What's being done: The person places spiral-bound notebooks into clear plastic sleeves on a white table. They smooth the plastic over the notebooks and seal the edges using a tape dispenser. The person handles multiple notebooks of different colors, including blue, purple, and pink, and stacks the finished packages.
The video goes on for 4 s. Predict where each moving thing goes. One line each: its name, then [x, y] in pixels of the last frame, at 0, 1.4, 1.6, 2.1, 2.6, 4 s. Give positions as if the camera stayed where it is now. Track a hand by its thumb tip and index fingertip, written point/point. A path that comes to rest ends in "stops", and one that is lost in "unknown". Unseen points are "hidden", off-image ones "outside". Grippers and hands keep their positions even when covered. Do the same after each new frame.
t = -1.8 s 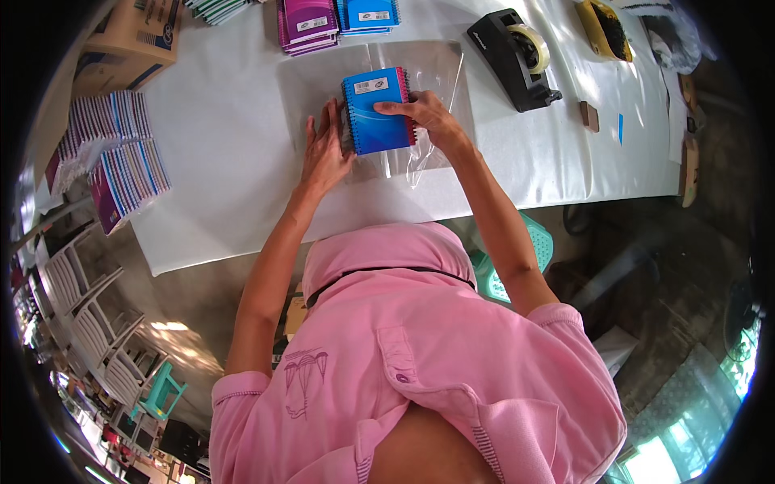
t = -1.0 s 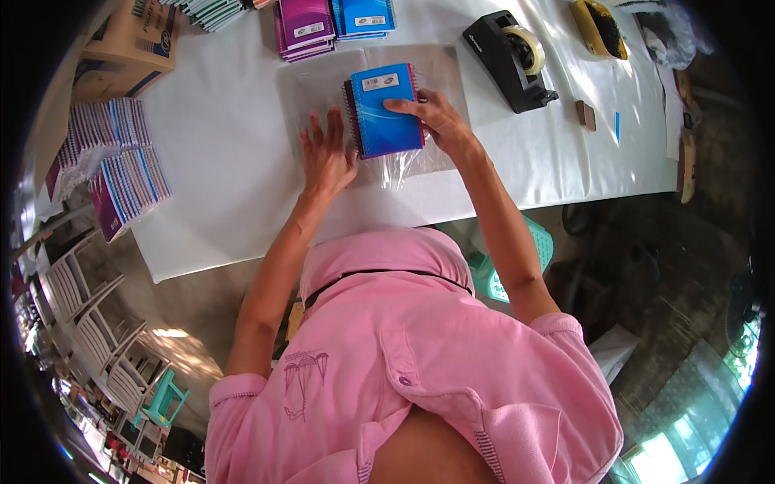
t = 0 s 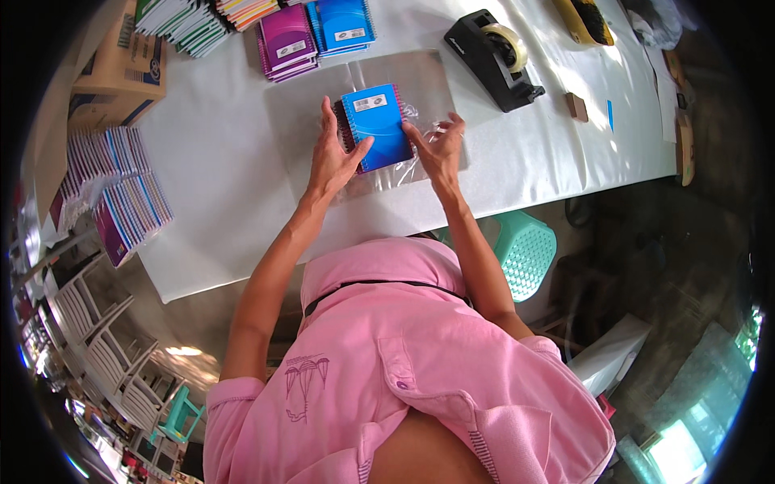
stack of spiral notebooks with blue and purple outer covers: [374, 127] [372, 131] [371, 133] [350, 131] [366, 130] [367, 132]
clear plastic wrapping sheet: [378, 128] [374, 128] [371, 132] [355, 130] [367, 130] [369, 132]
left hand: [369, 138]/[320, 98] [381, 114]/[337, 88] [377, 117]/[330, 93] [346, 115]/[305, 100] [345, 117]/[329, 102] [361, 123]/[321, 107]
right hand: [404, 126]/[447, 117] [384, 156]/[380, 139] [402, 160]/[390, 146] [386, 138]/[389, 100] [385, 163]/[369, 134] [402, 153]/[380, 134]

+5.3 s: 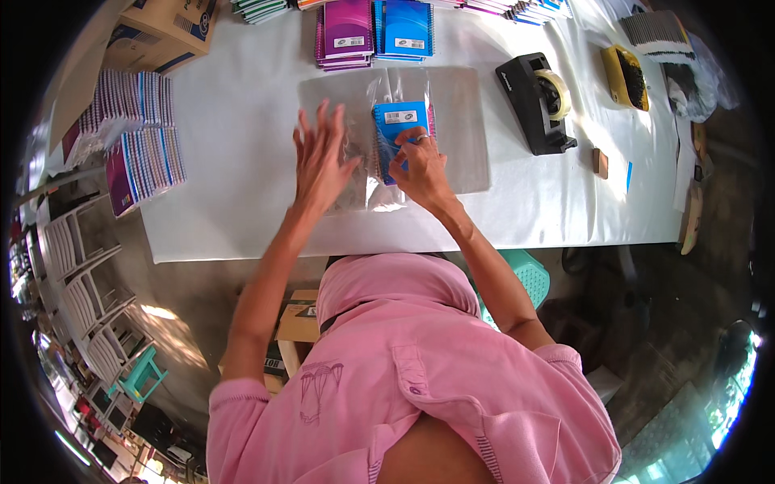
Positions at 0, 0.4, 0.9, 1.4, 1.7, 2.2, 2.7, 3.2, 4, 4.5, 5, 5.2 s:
stack of spiral notebooks with blue and purple outer covers: [403, 140] [407, 141] [405, 143] [411, 146] [410, 147] [411, 145] [413, 145] [424, 157] [419, 152] stops
clear plastic wrapping sheet: [395, 140] [401, 141] [404, 144] [411, 145] [410, 147] [411, 145] [412, 145] [422, 157] stops
left hand: [356, 144]/[352, 114] [396, 101]/[434, 81] [393, 127]/[418, 126] [405, 135]/[429, 132] [408, 132]/[433, 133] [413, 134]/[435, 135] [411, 138]/[431, 133] [421, 148]/[441, 140] [417, 132]/[475, 102] [409, 133]/[477, 103] [413, 132]/[475, 95] [415, 135]/[475, 96]
right hand: [397, 171]/[399, 168] [403, 173]/[405, 172] [430, 175]/[407, 156] [452, 191]/[418, 169] [445, 192]/[411, 172] [440, 191]/[411, 172] [450, 186]/[414, 168] [459, 189]/[425, 177] [439, 219]/[422, 214] [562, 134]/[562, 131] [561, 166]/[567, 167] [504, 150]/[515, 151]

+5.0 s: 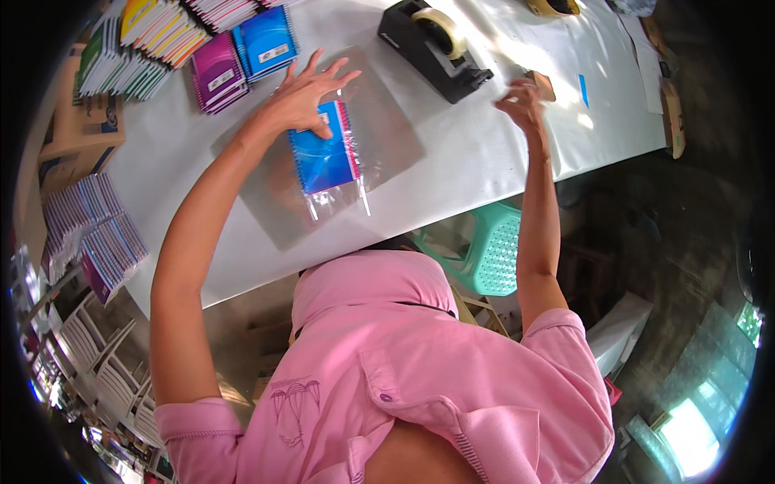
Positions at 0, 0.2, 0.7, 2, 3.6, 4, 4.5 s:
stack of spiral notebooks with blue and purple outer covers: [323, 146] [324, 149] [328, 150] [312, 133] [304, 125] stops
clear plastic wrapping sheet: [326, 151] [325, 154] [329, 153] [312, 131] [304, 127] stops
left hand: [313, 135]/[358, 71] [317, 137]/[361, 72] [322, 139]/[371, 75] [311, 170]/[275, 116] [297, 152]/[300, 126] [302, 149]/[304, 124] [296, 125]/[298, 89]
right hand: [494, 103]/[501, 102] [410, 114]/[425, 108] [330, 154]/[353, 140] [327, 180]/[338, 94] [318, 156]/[316, 130] [318, 141]/[327, 130] [313, 118]/[316, 99]

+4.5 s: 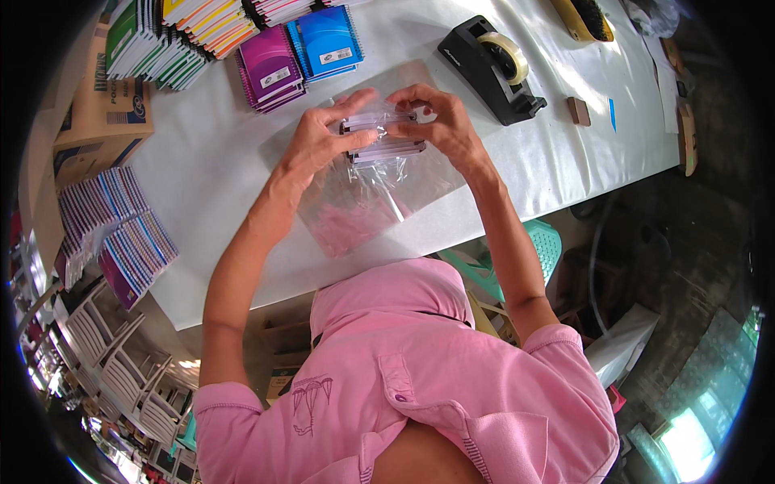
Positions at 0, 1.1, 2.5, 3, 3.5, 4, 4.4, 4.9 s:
stack of spiral notebooks with blue and purple outer covers: [383, 136] [382, 142] [395, 148] [353, 149] [360, 160] [356, 153] [354, 148] [352, 145]
clear plastic wrapping sheet: [383, 133] [382, 142] [395, 151] [354, 150] [360, 160] [357, 157] [354, 148] [352, 145]
left hand: [373, 136]/[372, 97] [344, 166]/[382, 124] [416, 165]/[447, 102] [338, 163]/[293, 100] [313, 142]/[301, 100] [336, 186]/[344, 159] [337, 170]/[348, 149] [340, 156]/[337, 105]
right hand: [392, 130]/[395, 111] [544, 103]/[537, 102] [353, 190]/[335, 190] [372, 175]/[386, 118] [418, 156]/[419, 148] [379, 190]/[377, 155] [366, 169]/[368, 156] [357, 176]/[365, 148]

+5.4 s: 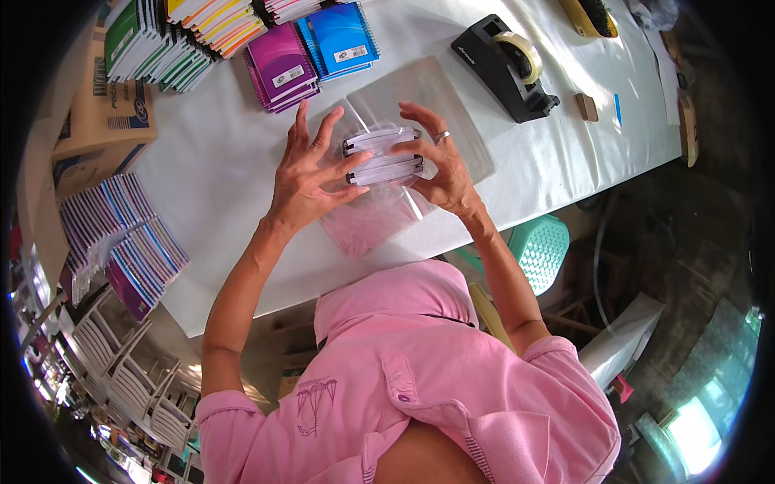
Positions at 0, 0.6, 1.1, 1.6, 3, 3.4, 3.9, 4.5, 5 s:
stack of spiral notebooks with blue and purple outer covers: [383, 156] [379, 155] [379, 154] [379, 152] [384, 157] [392, 158] [378, 168] [382, 190] [144, 309]
clear plastic wrapping sheet: [383, 155] [382, 153] [379, 154] [379, 150] [384, 157] [392, 158] [378, 168] [382, 190] [144, 309]
left hand: [357, 188]/[370, 158] [352, 186]/[373, 154] [360, 179]/[374, 152] [367, 152]/[368, 113] [335, 180]/[370, 144] [342, 179]/[376, 143] [361, 177]/[387, 144] [388, 214]/[405, 181] [104, 315]/[107, 299]
right hand: [389, 192]/[388, 155] [401, 134]/[385, 129] [390, 181]/[393, 160] [388, 149]/[395, 133] [549, 93]/[539, 91] [550, 122]/[553, 122] [391, 181]/[391, 198] [416, 182]/[400, 181] [151, 287]/[167, 263]

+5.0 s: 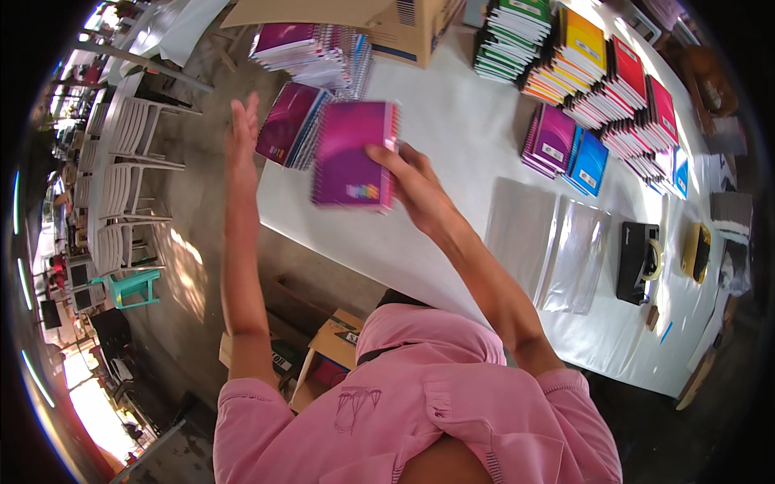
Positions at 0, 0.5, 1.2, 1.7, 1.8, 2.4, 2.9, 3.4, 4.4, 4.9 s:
stack of spiral notebooks with blue and purple outer covers: [356, 155] [289, 118] [296, 104] stops
clear plastic wrapping sheet: [356, 155] [289, 118] [296, 104] stops
purple spiral notebook: hidden hidden hidden [660, 149] [662, 151] [608, 179] [582, 189] [555, 174] hidden hidden
pink spiral notebook: [662, 110] [662, 110] [662, 110] [662, 110] [662, 110] [662, 110] [603, 164] [562, 139] hidden hidden
red spiral notebook: [628, 68] [628, 68] [628, 68] [628, 68] [628, 68] [628, 68] [628, 68] [633, 99] [499, 129] [512, 143]
yellow spiral notebook: [584, 40] [584, 40] [584, 40] [584, 40] [584, 40] [584, 40] [584, 40] [584, 40] [499, 106] [514, 123]
left hand: [244, 104]/[249, 100] [270, 130]/[278, 124] [228, 117]/[241, 105] [516, 148]/[518, 113] [583, 170]/[582, 151] [608, 171]/[608, 170] [566, 127]/[587, 150] [545, 104]/[569, 129] [481, 90]/[503, 96] [493, 104]/[507, 105]
right hand: [376, 151]/[373, 151] [295, 99]/[311, 115] [420, 146]/[432, 114] [652, 172]/[655, 157] [654, 175]/[656, 162] [667, 126]/[678, 136] [619, 139]/[614, 123] [655, 114]/[654, 102] [546, 24]/[531, 6] [543, 44]/[533, 26]

